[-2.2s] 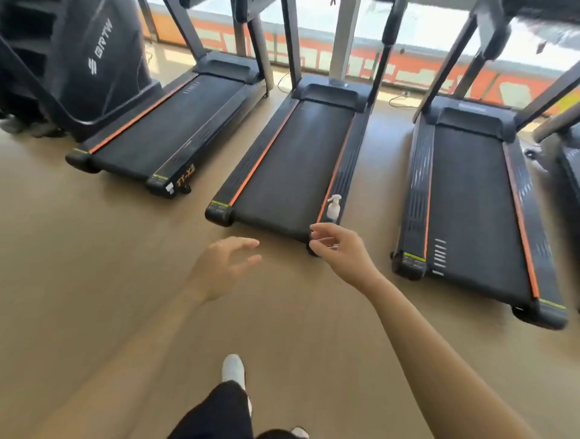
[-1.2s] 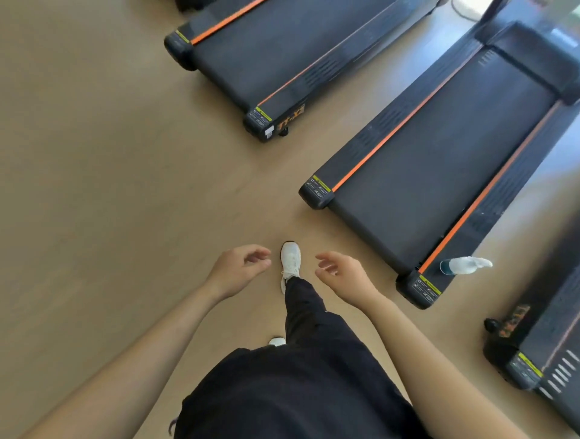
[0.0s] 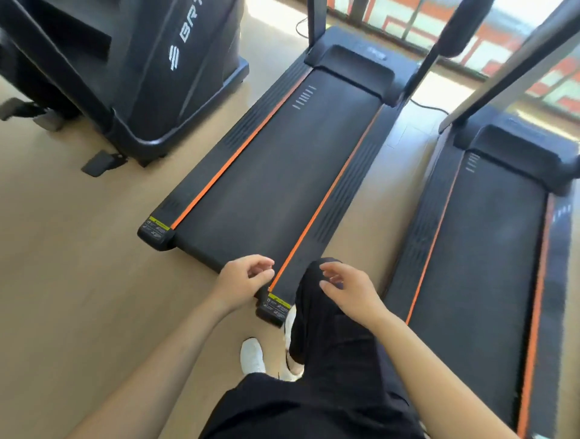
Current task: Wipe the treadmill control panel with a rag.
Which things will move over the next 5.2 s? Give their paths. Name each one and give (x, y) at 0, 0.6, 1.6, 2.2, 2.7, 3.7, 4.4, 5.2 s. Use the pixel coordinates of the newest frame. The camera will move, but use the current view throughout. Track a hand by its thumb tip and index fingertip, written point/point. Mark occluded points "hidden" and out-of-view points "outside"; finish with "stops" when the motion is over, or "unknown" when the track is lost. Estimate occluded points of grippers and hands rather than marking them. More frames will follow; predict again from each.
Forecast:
left hand: (271, 273)/(273, 268) (354, 82)/(358, 82) outside outside outside outside outside outside
right hand: (324, 285)/(321, 270) (376, 124)/(371, 119) outside outside outside outside outside outside

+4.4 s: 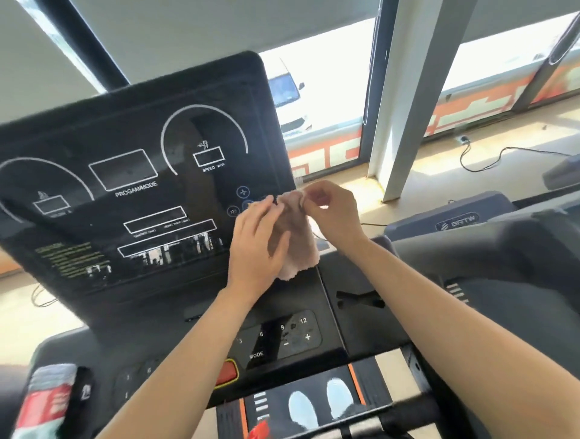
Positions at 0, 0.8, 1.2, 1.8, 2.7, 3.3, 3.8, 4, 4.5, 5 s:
pink cleaning rag: (294, 235) (268, 194) (243, 136) (219, 168) (230, 244) (128, 140) (149, 208) (169, 247) (106, 214) (32, 175)
left hand: (282, 231)/(277, 205) (294, 212)/(289, 167) (277, 155)/(260, 92) (250, 179)/(208, 133) (266, 249)/(233, 213) (171, 135)/(118, 89) (179, 195)/(126, 170) (194, 232)/(144, 215) (126, 193)/(68, 180) (46, 152)/outside
right hand: (304, 200)/(303, 197) (302, 213)/(306, 187) (286, 221)/(297, 176) (268, 166)/(283, 114) (232, 140)/(221, 91) (230, 138)/(220, 89) (170, 152)/(155, 119) (136, 158)/(102, 112) (133, 163)/(97, 113) (131, 160)/(96, 112)

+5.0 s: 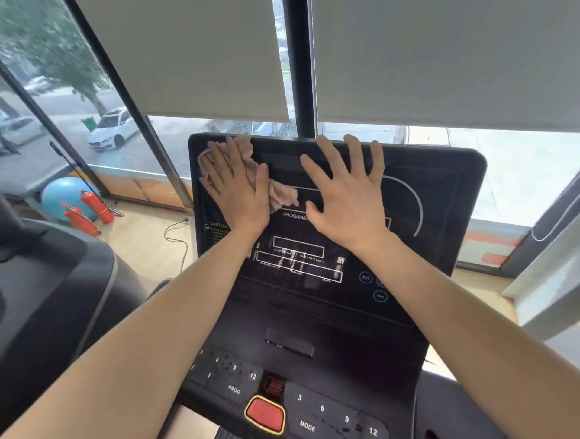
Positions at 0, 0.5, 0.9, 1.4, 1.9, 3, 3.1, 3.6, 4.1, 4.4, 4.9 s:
pink cleaning rag: (241, 175) (244, 269) (219, 185) (225, 262) (234, 295) (239, 304) (254, 309) (332, 336) (385, 394) (359, 383) (279, 340)
left hand: (260, 165)/(226, 144) (258, 257)/(225, 244) (224, 173)/(194, 155) (228, 254)/(199, 239) (243, 288)/(217, 274) (214, 337)/(204, 308) (214, 338)/(204, 309) (213, 342)/(205, 316) (213, 342)/(206, 315) (212, 342)/(205, 315) (201, 350)/(204, 321)
right hand: (312, 197)/(311, 153) (313, 197)/(312, 155) (312, 197)/(311, 155) (310, 197)/(311, 155) (295, 303)/(294, 271) (250, 320)/(235, 291) (262, 325)/(251, 294) (341, 357)/(336, 323) (372, 429)/(390, 387) (337, 408)/(353, 365) (253, 362)/(261, 324)

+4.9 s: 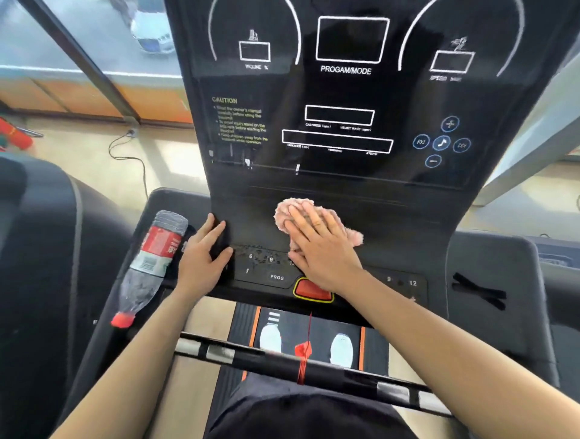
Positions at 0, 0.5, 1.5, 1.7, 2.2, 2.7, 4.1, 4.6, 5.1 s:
pink cleaning rag: (313, 226) (233, 224) (234, 245) (232, 257) (299, 270) (377, 280) (348, 273) (228, 261) (223, 347)
left hand: (228, 251)/(222, 223) (186, 254)/(191, 234) (239, 262)/(248, 234) (253, 275)/(248, 240) (330, 289)/(314, 252) (407, 310)/(397, 267) (278, 303)/(253, 263) (192, 313)/(192, 292) (193, 343)/(204, 328)
right hand: (291, 251)/(290, 216) (233, 245)/(206, 229) (294, 307)/(305, 279) (298, 315)/(307, 284) (382, 337)/(402, 308) (432, 353)/(432, 332) (309, 298)/(334, 255) (211, 287)/(209, 255) (228, 356)/(219, 345)

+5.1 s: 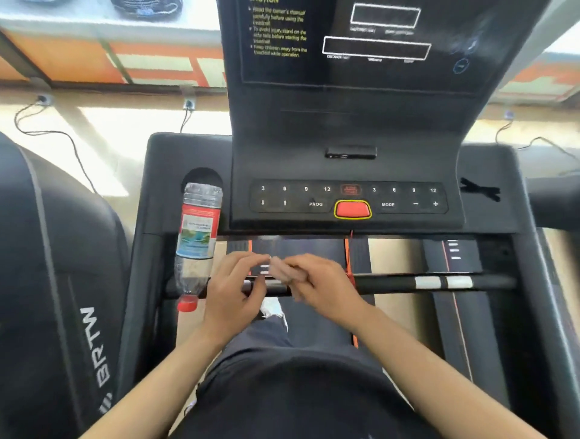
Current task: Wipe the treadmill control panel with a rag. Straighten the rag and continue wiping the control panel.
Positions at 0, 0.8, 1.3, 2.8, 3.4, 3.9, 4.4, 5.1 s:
pink cleaning rag: (286, 271) outside outside outside outside outside outside outside
left hand: (256, 274)/(263, 257) outside outside outside outside outside outside outside
right hand: (294, 277)/(283, 270) outside outside outside outside outside outside outside

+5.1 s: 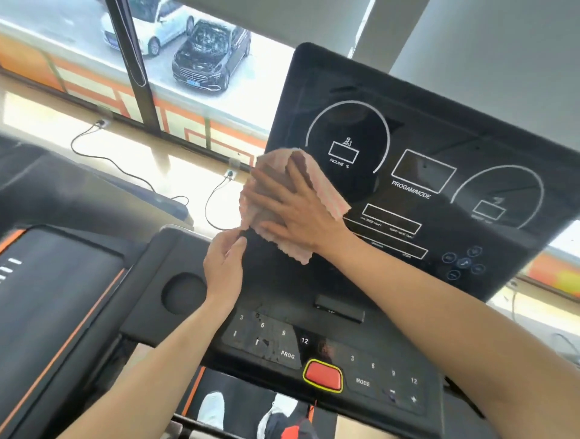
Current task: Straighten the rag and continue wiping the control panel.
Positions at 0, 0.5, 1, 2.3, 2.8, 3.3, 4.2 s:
pink cleaning rag: (292, 199) (365, 116) (341, 214) (412, 243) (475, 209) (511, 230) (434, 323)
left hand: (242, 239)/(245, 232) (254, 248)/(243, 230) (260, 251)/(244, 230) (290, 278)/(255, 238) (315, 294)/(318, 267) (312, 293)/(316, 266) (309, 296)/(317, 266)
right hand: (258, 216)/(248, 180) (313, 138)/(327, 78) (304, 224)/(317, 182) (380, 226)/(419, 204) (438, 191)/(484, 166) (491, 211)/(539, 198) (416, 319)/(426, 293)

